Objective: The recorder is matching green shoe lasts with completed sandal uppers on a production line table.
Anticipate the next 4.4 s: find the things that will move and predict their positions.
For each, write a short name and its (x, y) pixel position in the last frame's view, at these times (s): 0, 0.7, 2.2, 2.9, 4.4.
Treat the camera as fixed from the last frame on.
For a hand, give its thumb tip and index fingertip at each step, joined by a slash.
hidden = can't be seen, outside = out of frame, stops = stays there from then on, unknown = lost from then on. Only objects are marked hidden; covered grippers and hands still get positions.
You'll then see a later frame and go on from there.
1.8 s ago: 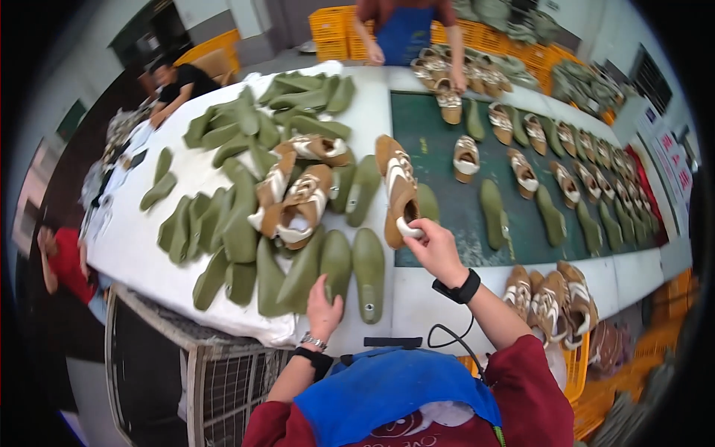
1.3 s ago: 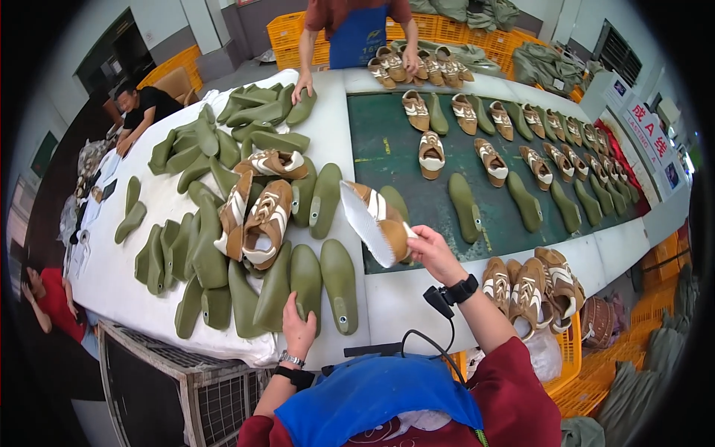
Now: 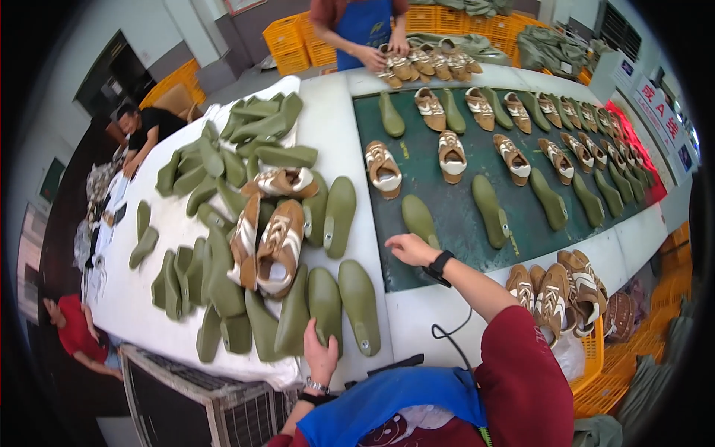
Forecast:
green shoe last: (359, 306) (363, 300) (384, 303) (383, 301) (385, 307)
green shoe last: (325, 310) (328, 342) (328, 342) (328, 342) (355, 302)
green shoe last: (293, 313) (303, 301) (328, 315) stops
left hand: (332, 339)/(313, 322) (317, 331)/(286, 306) (341, 333)/(319, 305) unknown
right hand: (395, 250)/(388, 245) (351, 321)/(348, 299) (373, 325)/(369, 297) (369, 324)/(368, 304) (444, 348)/(442, 339)

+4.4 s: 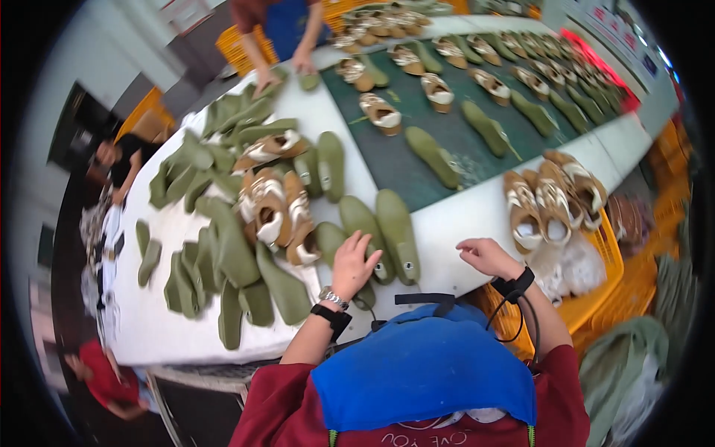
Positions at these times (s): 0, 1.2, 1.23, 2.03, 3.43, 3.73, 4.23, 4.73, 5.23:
brown and white sneaker upper: (269, 207) (279, 203) (277, 203) (479, 214) (452, 232) stops
brown and white sneaker upper: (299, 220) (299, 232) (297, 231) (489, 208) (490, 227) (490, 227) hidden hidden hidden
brown and white sneaker upper: (247, 203) (247, 203) (247, 203) (254, 185) (517, 178) (505, 212) hidden hidden hidden
green shoe last: (342, 263) (343, 264) (343, 264) (343, 264) (343, 261) (343, 263) (328, 256) (344, 264) (344, 264)
left hand: (377, 253)/(367, 236) (267, 191)/(267, 208) (264, 193)/(267, 206) (272, 214)/(247, 193) (353, 249)/(344, 235) (338, 273)/(327, 263) (358, 275)/(352, 264) (350, 275)/(341, 265) (289, 331)/(277, 342)
right hand: (464, 256)/(459, 250) (279, 215)/(290, 202) (276, 215)/(287, 199) (487, 215)/(504, 186) (528, 221)/(530, 212) (513, 236)/(516, 229) (356, 206)/(349, 197) (339, 185)/(334, 173) (363, 173)/(358, 166)

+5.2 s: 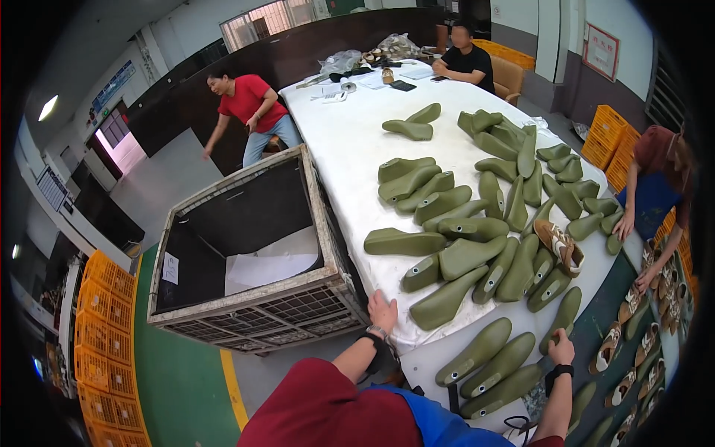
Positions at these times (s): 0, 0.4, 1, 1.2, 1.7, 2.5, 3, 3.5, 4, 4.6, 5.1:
brown and white sneaker upper: (559, 247) (559, 247) (559, 247) (559, 247) (559, 247) (564, 250) (585, 321) (517, 364) (520, 362) stops
green shoe last: (562, 318) (571, 362) (579, 358) (580, 357) (568, 345) stops
left hand: (396, 301)/(382, 290) (400, 289)/(381, 289) (385, 282)/(366, 286) stops
right hand: (552, 343)/(557, 337) (550, 389)/(562, 375) (551, 370)/(568, 359) (549, 363)/(566, 355) (574, 322)/(577, 318) (570, 274)/(576, 273) (594, 340)/(597, 345) (499, 414)/(516, 393) (501, 412)/(512, 393) (495, 404)/(506, 388) (496, 397)/(505, 391)

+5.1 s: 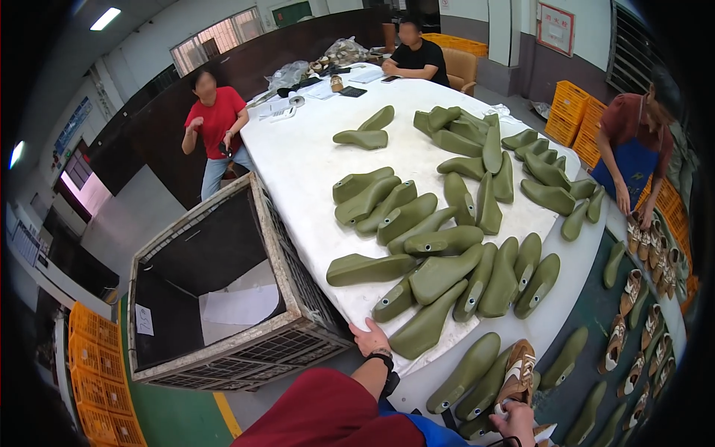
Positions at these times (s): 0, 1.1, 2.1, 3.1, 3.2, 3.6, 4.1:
right hand: (495, 416)/(503, 408) (492, 414)/(504, 404) (492, 415)/(504, 406) (505, 412)/(520, 393) (505, 412)/(519, 393) stops

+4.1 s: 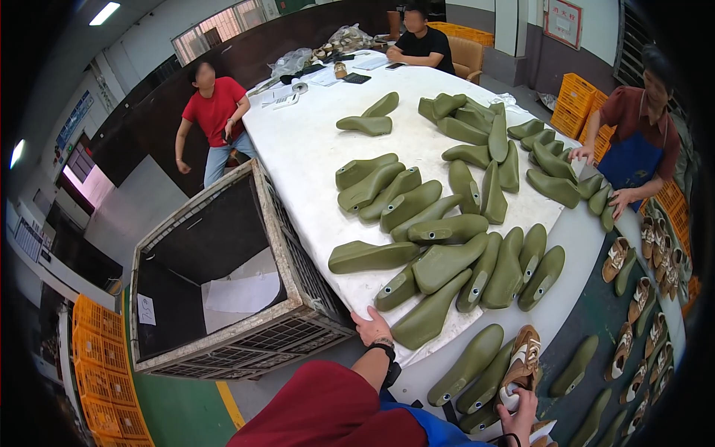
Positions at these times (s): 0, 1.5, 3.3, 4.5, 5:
brown and white sneaker upper: (521, 364) (521, 373) (594, 316) (603, 334) (603, 334)
green shoe last: (481, 418) (481, 418) (481, 418) (508, 399) (507, 398)
left hand: (370, 307)/(350, 312) (374, 309)/(353, 313) (348, 298)/(333, 306) (366, 305)/(347, 310) (368, 305)/(349, 310)
right hand: (501, 409)/(517, 389) (499, 416)/(517, 396) (584, 333)/(584, 332) (475, 416)/(489, 407) (477, 416)/(491, 406)

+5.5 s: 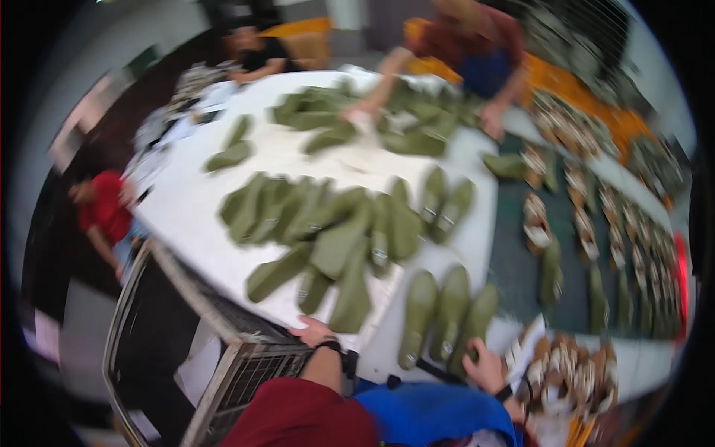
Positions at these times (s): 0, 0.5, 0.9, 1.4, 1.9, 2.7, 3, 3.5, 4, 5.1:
brown and white sneaker upper: (523, 346) (523, 346) (523, 346) (523, 346) (523, 346) (513, 359) (515, 358) (517, 356) (489, 350) (488, 348)
green shoe last: (474, 327) (507, 275) (501, 271) (500, 264) (505, 271) stops
left hand: (299, 315)/(288, 328) (294, 314)/(284, 328) (292, 314)/(282, 329) (289, 311)/(280, 327) (293, 311)/(285, 328) (301, 314)/(291, 327) (306, 313)/(294, 325) (314, 326)/(295, 313) (370, 320)/(367, 292) (375, 317)/(372, 290)
right hand: (465, 357)/(471, 347) (514, 282)/(515, 278) (493, 291)/(494, 283) (493, 286)/(493, 281) (504, 320)/(507, 307) (492, 383)/(501, 360) (491, 378)/(508, 354) (501, 369)/(517, 352) (493, 372)/(501, 362) (473, 328)/(477, 316)

